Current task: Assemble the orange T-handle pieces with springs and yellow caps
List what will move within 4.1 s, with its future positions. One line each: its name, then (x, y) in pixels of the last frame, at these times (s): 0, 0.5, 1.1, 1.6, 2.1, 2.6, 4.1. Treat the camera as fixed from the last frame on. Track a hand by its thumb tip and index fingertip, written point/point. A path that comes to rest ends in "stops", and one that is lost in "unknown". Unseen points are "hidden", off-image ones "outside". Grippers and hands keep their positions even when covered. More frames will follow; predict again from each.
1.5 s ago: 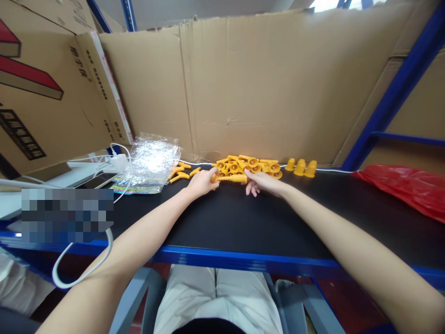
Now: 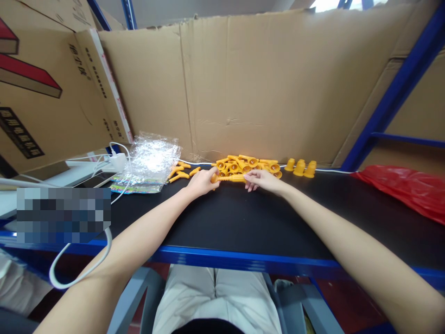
orange T-handle corkscrew with yellow cap: (231, 178) (230, 177) (231, 180) (231, 179) (230, 178) (230, 179) (239, 158)
left hand: (218, 182)/(218, 176) (218, 182)/(218, 175) (218, 182)/(219, 176) (219, 182)/(219, 175) (218, 182)/(218, 175) (219, 182)/(218, 176) (209, 168)/(207, 155)
right hand: (242, 176)/(245, 182) (242, 180)/(241, 174) (241, 175)/(247, 186) (243, 170)/(245, 190) (243, 180)/(240, 173) (242, 185)/(239, 177) (249, 165)/(249, 162)

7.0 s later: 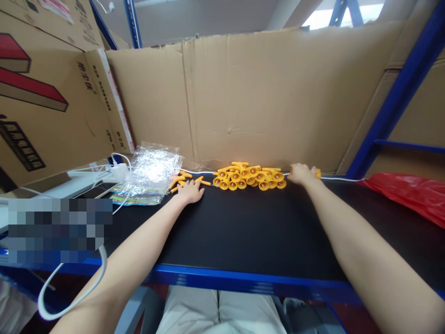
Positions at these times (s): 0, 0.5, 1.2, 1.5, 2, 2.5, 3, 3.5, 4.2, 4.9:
orange T-handle with metal spiral: (200, 183) (201, 183) (201, 186) (200, 183) (213, 188) (215, 186) (216, 186) (222, 189) stops
yellow bell-shaped cap: hidden (292, 184) (293, 188) (274, 190) (251, 188) (245, 188) (246, 188) (242, 190) stops
left hand: (204, 188)/(201, 181) (204, 188)/(202, 179) (198, 185)/(200, 186) (195, 187)/(197, 183) (210, 189)/(210, 186) (211, 189)/(212, 187) (212, 189)/(212, 186) (219, 192)/(219, 188) stops
right hand: (290, 174)/(288, 168) (290, 176)/(289, 178) (285, 194)/(291, 194) (274, 201)/(277, 195) (249, 195)/(254, 194) (245, 193)/(243, 187) (248, 193)/(247, 187) (244, 194)/(242, 187) (242, 195)/(241, 186) (246, 182)/(247, 192)

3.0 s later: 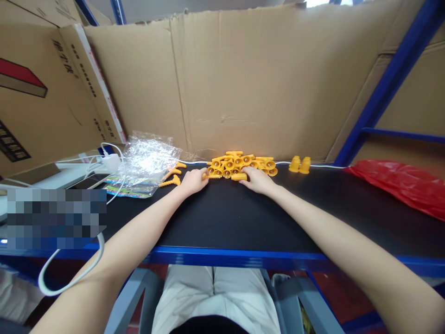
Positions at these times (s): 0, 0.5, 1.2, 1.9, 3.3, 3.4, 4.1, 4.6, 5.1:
right hand: (241, 181)/(241, 175) (237, 182)/(236, 176) (236, 183)/(235, 175) (240, 171)/(240, 180) (239, 170)/(243, 181) (237, 170)/(243, 183) (237, 176)/(241, 181) (236, 171)/(241, 183) (238, 184)/(237, 177)

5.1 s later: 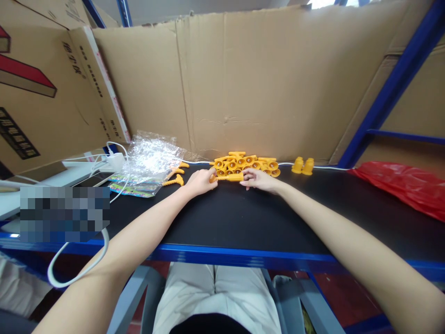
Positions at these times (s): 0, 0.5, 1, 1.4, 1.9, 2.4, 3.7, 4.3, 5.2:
left hand: (215, 182)/(216, 176) (216, 182)/(216, 177) (217, 182)/(217, 177) (216, 182)/(217, 177) (215, 183)/(216, 177) (216, 182)/(216, 177) (216, 182)/(216, 177) (216, 182)/(217, 177) (216, 177)/(217, 165)
right hand: (240, 184)/(240, 177) (240, 181)/(240, 176) (240, 171)/(242, 186) (240, 172)/(243, 186) (240, 184)/(241, 180) (240, 182)/(241, 181) (240, 183)/(237, 177) (241, 184)/(239, 178) (244, 175)/(244, 169)

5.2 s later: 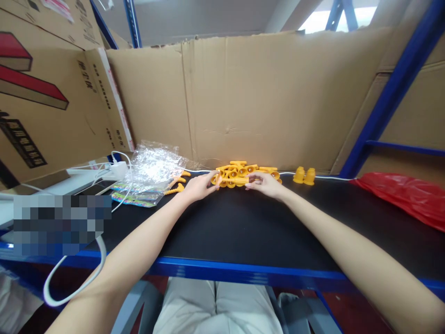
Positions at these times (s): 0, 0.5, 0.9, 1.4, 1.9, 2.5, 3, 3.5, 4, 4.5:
orange T-handle with metal spiral: (221, 179) (245, 154) (236, 150) (222, 162) (222, 166) stops
yellow bell-shaped cap: (241, 180) (261, 162) (248, 159) (224, 169) (224, 173) stops
orange T-handle with metal spiral: (175, 189) (175, 190) (179, 189) (185, 190) (186, 189) (184, 187) (198, 187) (199, 191) (213, 190) (214, 187)
yellow bell-shaped cap: (299, 176) (299, 176) (299, 176) (299, 176) (299, 176) (299, 176) (299, 176) (298, 178) (271, 185) (269, 186)
left hand: (218, 186)/(219, 174) (189, 188)/(192, 184) (193, 188)/(198, 185) (203, 190)/(206, 188) (203, 190)/(206, 187) (197, 189)/(201, 185) (199, 186)/(204, 179) (195, 191)/(202, 187) (210, 192)/(209, 190) (212, 189)/(208, 188)
right hand: (245, 185)/(245, 179) (263, 168)/(261, 160) (251, 166)/(246, 157) (229, 172)/(224, 171) (228, 177)/(225, 170) (276, 156)/(275, 148) (297, 179)/(297, 170) (297, 178)/(298, 177) (269, 176)/(272, 173) (264, 189)/(270, 185)

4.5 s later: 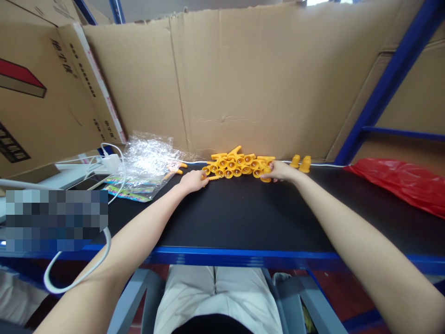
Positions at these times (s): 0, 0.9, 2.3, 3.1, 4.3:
yellow bell-shaped cap: (266, 174) (242, 178) (236, 178) stops
left hand: (208, 180)/(205, 179) (214, 183)/(211, 181) (215, 183)/(215, 177) stops
right hand: (261, 178)/(266, 174) (245, 183)/(240, 178) (242, 185)/(238, 175) (239, 175)/(243, 181) (238, 173)/(244, 184)

